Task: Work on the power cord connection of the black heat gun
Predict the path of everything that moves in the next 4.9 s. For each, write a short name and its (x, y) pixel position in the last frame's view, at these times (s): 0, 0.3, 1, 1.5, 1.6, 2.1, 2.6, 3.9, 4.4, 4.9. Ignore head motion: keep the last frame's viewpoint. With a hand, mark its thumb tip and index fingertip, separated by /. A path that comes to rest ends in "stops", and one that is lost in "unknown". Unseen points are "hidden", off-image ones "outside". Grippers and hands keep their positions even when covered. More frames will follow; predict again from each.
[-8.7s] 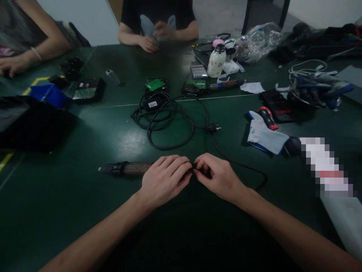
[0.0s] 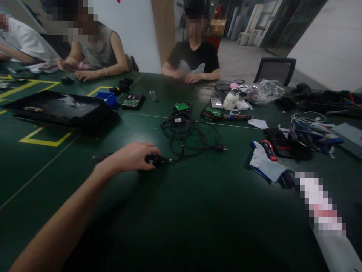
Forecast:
black heat gun: (136, 159) (166, 165) (165, 164) (165, 166) (163, 166) (162, 166) (164, 166) stops
black power cord: (195, 144) (195, 144) (195, 144) (239, 186) (244, 184) (245, 174) (241, 175) (243, 178) stops
left hand: (155, 165)/(159, 156) (196, 177)/(200, 162) (195, 177)/(200, 162) (195, 177)/(200, 163) (194, 179)/(199, 164) (192, 178)/(196, 166) (196, 177)/(197, 170) (197, 180)/(200, 175) stops

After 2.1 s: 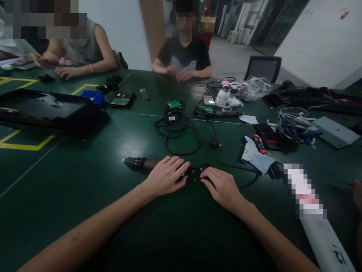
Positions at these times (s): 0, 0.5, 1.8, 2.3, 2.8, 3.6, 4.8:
left hand: (187, 175)/(191, 163) (191, 174)/(192, 167) (193, 177)/(196, 172) stops

